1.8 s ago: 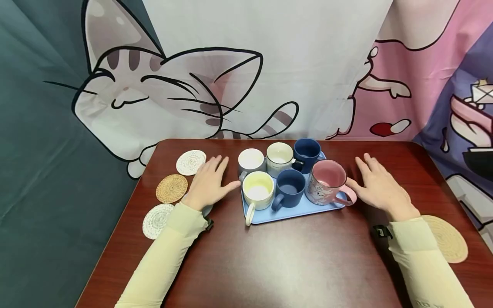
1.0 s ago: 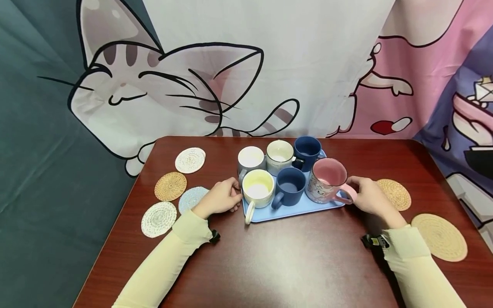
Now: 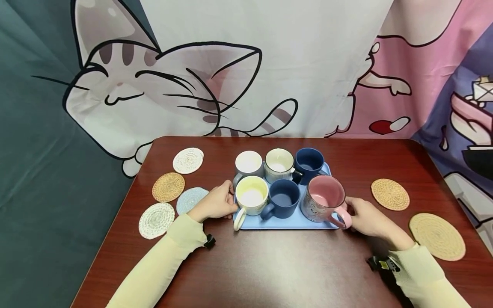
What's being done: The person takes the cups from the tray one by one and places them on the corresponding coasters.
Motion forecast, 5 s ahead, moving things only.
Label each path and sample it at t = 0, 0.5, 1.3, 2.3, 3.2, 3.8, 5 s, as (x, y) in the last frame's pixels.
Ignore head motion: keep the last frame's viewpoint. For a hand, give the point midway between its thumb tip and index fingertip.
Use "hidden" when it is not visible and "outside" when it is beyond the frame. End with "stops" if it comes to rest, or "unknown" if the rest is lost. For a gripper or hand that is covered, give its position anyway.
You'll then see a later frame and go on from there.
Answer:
light blue tray with six mugs: (284, 198) (282, 206) stops
small orange woven coaster: (390, 194) (390, 194) (390, 194) (390, 194) (387, 192) (386, 191) (345, 167)
left hand: (235, 202) (232, 210) stops
right hand: (344, 217) (344, 228) (347, 233) (349, 220) (385, 198) (385, 199) (344, 174)

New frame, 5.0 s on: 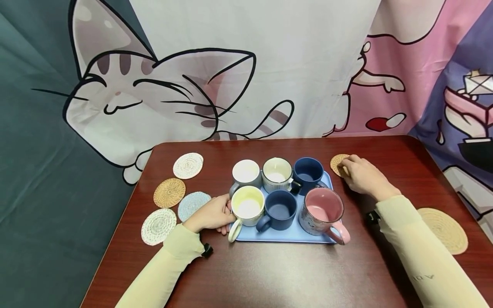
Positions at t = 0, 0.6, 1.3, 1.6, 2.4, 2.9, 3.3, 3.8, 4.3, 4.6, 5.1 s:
small orange woven coaster: (344, 165) (324, 158) (313, 155) stops
large tan woven coaster: (442, 231) (442, 231) (442, 231) (442, 231) (442, 231) (442, 231) (442, 231) (442, 231) (442, 231) (431, 227) (425, 225)
right hand: (343, 172) (323, 166) (316, 164) (315, 164) (325, 164) (348, 170) (370, 182) (398, 201) (426, 223) (434, 232) (438, 236)

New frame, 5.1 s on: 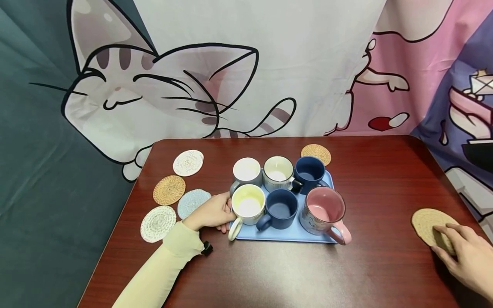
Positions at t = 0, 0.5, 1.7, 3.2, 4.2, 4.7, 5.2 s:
large tan woven coaster: (438, 230) (435, 227) (385, 188) (354, 160) stops
right hand: (440, 237) (428, 229) (381, 195) (352, 165) stops

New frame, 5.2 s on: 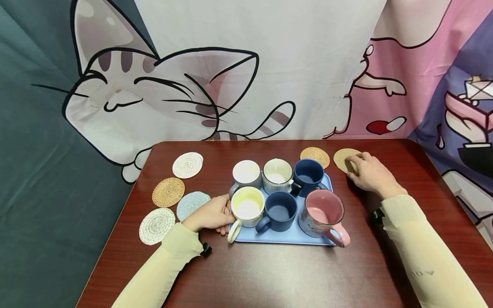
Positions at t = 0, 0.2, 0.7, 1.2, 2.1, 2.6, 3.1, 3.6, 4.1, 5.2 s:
white woven coaster: (187, 165) (187, 165) (187, 165) (187, 165) (187, 165) (187, 165) (187, 165) (191, 164) (190, 165) (218, 161)
left hand: (235, 215) (235, 215) (235, 215) (235, 215) (234, 216) (230, 214) (213, 183) (193, 167) (188, 166) (215, 164)
right hand: (349, 166) (352, 169) (347, 190) (342, 210) (337, 218) stops

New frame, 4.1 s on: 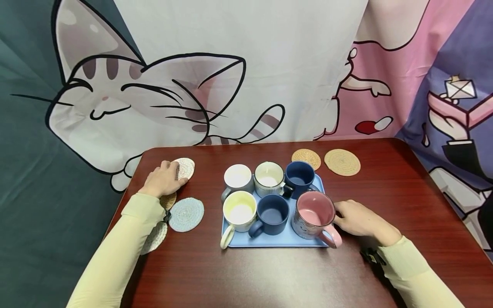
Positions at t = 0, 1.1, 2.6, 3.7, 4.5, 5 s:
white woven coaster: (181, 170) (210, 166) (239, 162) stops
left hand: (180, 171) (207, 169) (230, 168) (227, 167) (212, 186) (201, 206)

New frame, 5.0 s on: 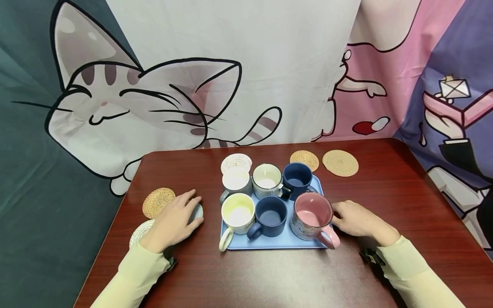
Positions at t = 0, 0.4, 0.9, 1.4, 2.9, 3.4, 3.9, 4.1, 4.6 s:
white woven coaster: (236, 164) (236, 164) (236, 164) (236, 164) (236, 164) (236, 164) (236, 164) (238, 163) (247, 163)
light blue woven coaster: (192, 216) (189, 217) (188, 217) (191, 213) (204, 177) (206, 171) (207, 169) (210, 168) (220, 167)
left hand: (200, 208) (196, 218) (193, 218) (196, 214) (207, 178) (208, 171) (209, 170) (212, 170) (222, 170)

